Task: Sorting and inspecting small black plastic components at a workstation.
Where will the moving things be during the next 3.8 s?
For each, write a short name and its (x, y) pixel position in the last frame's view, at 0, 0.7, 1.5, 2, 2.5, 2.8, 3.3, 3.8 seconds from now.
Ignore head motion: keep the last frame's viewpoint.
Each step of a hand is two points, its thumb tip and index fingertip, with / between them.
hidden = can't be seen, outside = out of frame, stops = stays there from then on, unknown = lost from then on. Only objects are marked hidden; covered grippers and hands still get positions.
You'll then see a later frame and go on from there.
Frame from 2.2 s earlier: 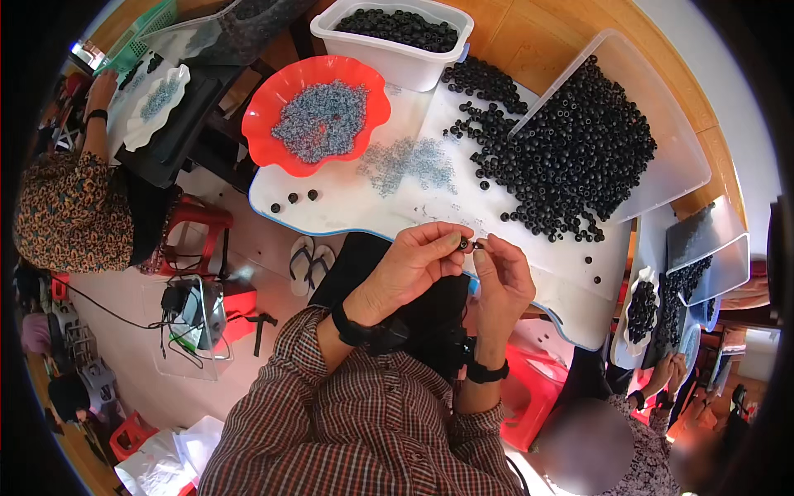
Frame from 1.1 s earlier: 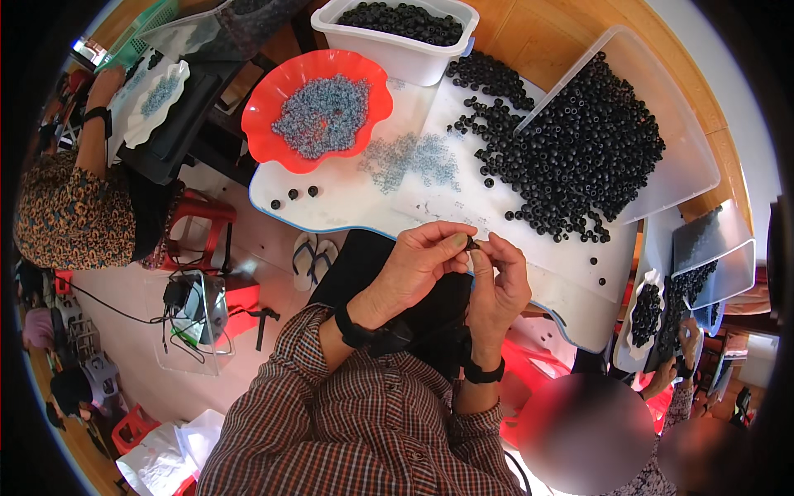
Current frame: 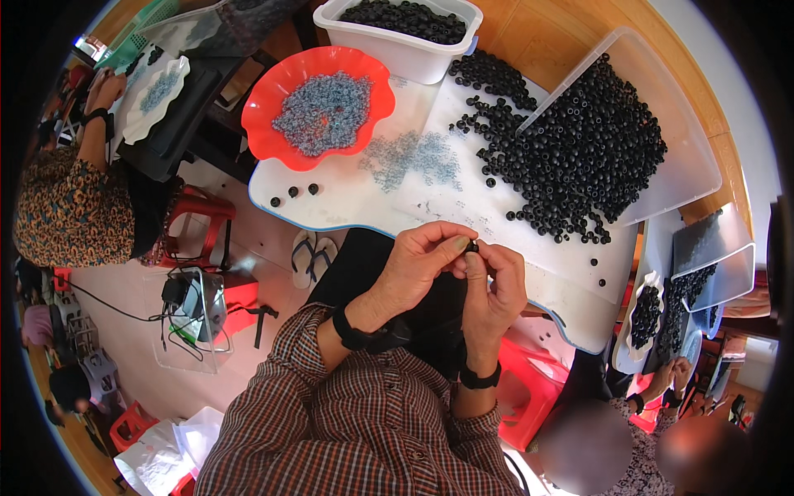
black plastic wheel piece: (470, 246) (468, 243) (467, 244) (465, 246) (461, 246) (459, 247) (455, 247) (455, 215)
left hand: (459, 240)/(474, 236) (456, 236)/(472, 233) (457, 238)/(472, 232) (457, 239)/(469, 227) (460, 243)/(470, 237) (461, 251)/(467, 240) (442, 236)/(465, 233) (446, 202)/(466, 204)

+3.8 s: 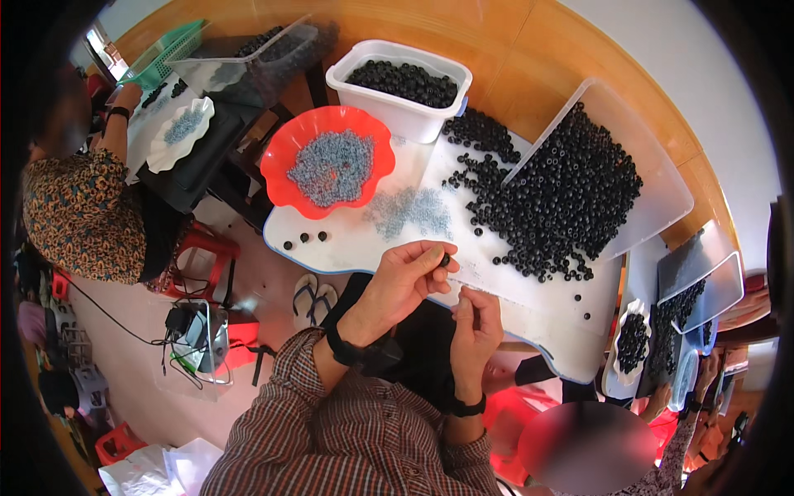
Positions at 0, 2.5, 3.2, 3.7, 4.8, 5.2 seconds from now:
black plastic wheel piece: (496, 260) (496, 260) (496, 260) (496, 260) (500, 259) (474, 277)
right hand: (464, 301)/(465, 292) (434, 307)/(437, 301) (475, 299)/(478, 293) (479, 283)/(483, 277) (498, 298)/(500, 296) (488, 295)/(488, 293)

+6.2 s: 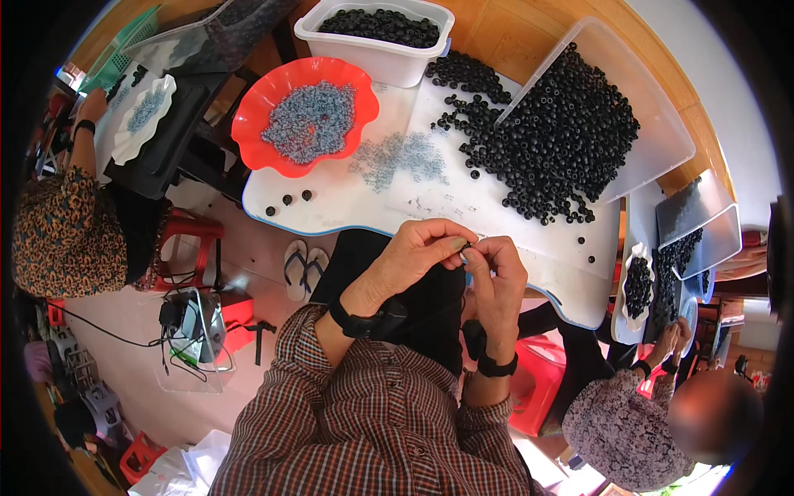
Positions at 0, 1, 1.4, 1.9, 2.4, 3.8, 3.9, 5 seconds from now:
black plastic wheel piece: (465, 246) (454, 238) (457, 236) (454, 235) hidden (467, 225) stops
black plastic cap piece: hidden hidden hidden hidden hidden (487, 228) (487, 228) (470, 227)
left hand: (460, 240)/(472, 239) (446, 232)/(458, 230) stops
right hand: (471, 253)/(478, 252) (477, 233)/(480, 234) (503, 202)/(501, 184) (503, 197)/(497, 180) (501, 196)/(497, 185) (488, 233)/(490, 222) (487, 234)/(489, 223) (470, 233)/(473, 220)

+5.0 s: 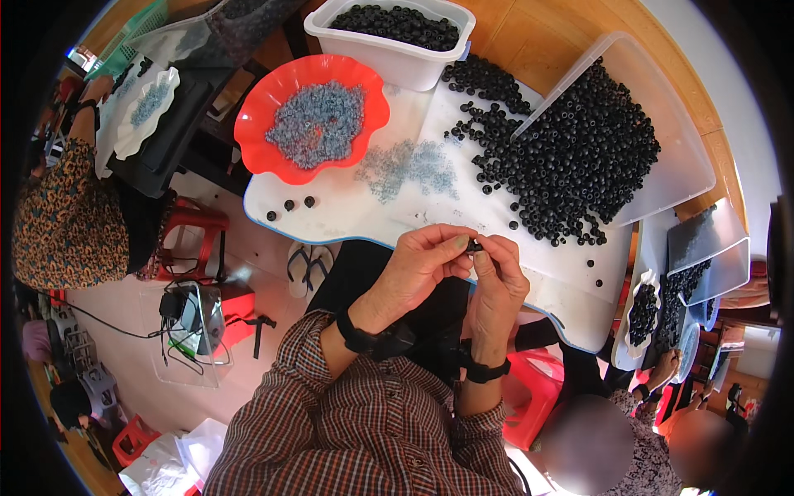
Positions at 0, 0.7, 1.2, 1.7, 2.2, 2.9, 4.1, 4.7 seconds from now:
left hand: (458, 239)/(474, 232) (460, 240)/(474, 234) (464, 243)/(478, 239) (462, 242)/(477, 236) (461, 245)/(473, 240) (455, 247)/(475, 242) (422, 42)/(439, 53) (444, 218)/(447, 213)
right hand: (478, 254)/(482, 240) (478, 254)/(479, 240) (481, 255)/(485, 240) (480, 257)/(484, 247) (473, 260)/(479, 251) (481, 275)/(486, 258) (481, 266)/(480, 256) (513, 262)/(515, 253)

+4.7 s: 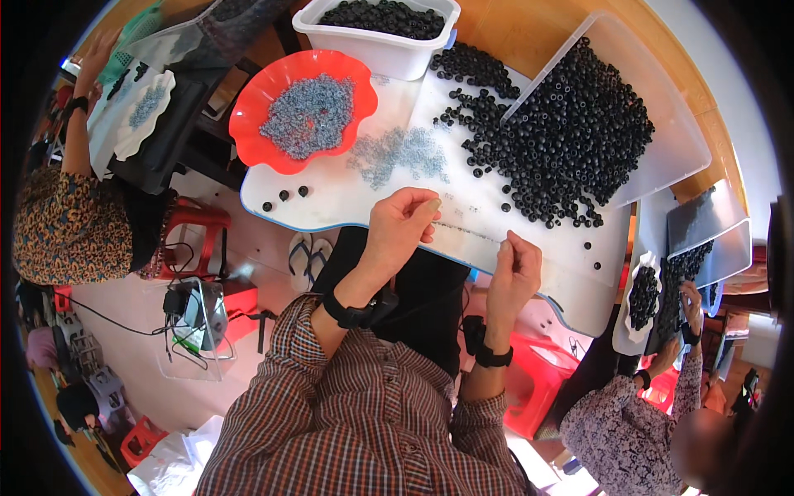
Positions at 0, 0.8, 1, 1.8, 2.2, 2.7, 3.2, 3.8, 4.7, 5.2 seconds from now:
black plastic wheel piece: (506, 207) (506, 207) (506, 207) (508, 223) (492, 230) (472, 242) (458, 235) (444, 228) (449, 228) (455, 230)
left hand: (434, 202)/(438, 198) (462, 220)/(462, 213) (483, 219)/(484, 211) (507, 228)/(511, 217) (482, 223)/(498, 221) (464, 234)/(479, 231) (453, 242)/(466, 242) (436, 218)/(455, 220) (439, 219)/(456, 220) (447, 221)/(463, 217)
right hand: (508, 246)/(508, 236) (485, 224)/(489, 219) (506, 241)/(508, 239) (515, 252)/(515, 249) (506, 250)/(507, 245) (482, 253)/(485, 250) (462, 254)/(468, 254) (501, 196)/(497, 184) (499, 204)/(499, 196) (477, 229)/(477, 219)

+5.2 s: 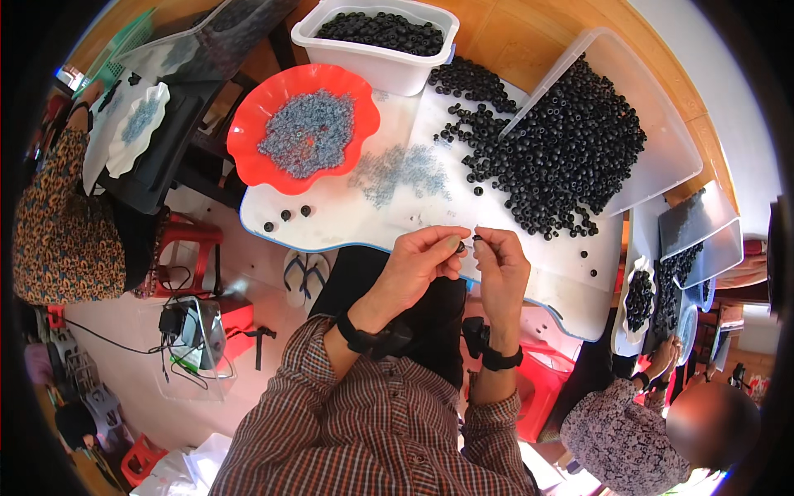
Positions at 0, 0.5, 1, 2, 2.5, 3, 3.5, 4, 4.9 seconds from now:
black plastic cap piece: (478, 238) (473, 238) (469, 240) (472, 245) (473, 249) (475, 255) hidden hidden hidden
left hand: (451, 239)/(466, 233) (451, 241)/(467, 234) (448, 241)/(464, 234) (455, 235)/(470, 235) (457, 242)/(473, 235) (459, 247)/(469, 235) (469, 259)/(470, 244) (456, 236)/(475, 231) (411, 61)/(426, 70)
right hand: (479, 244)/(478, 234) (474, 245)/(479, 234) (471, 243)/(474, 233) (470, 254)/(476, 241) (473, 256)/(478, 246) (474, 261)/(480, 250) (471, 266)/(478, 258) (493, 271)/(496, 260) (490, 265)/(492, 258)

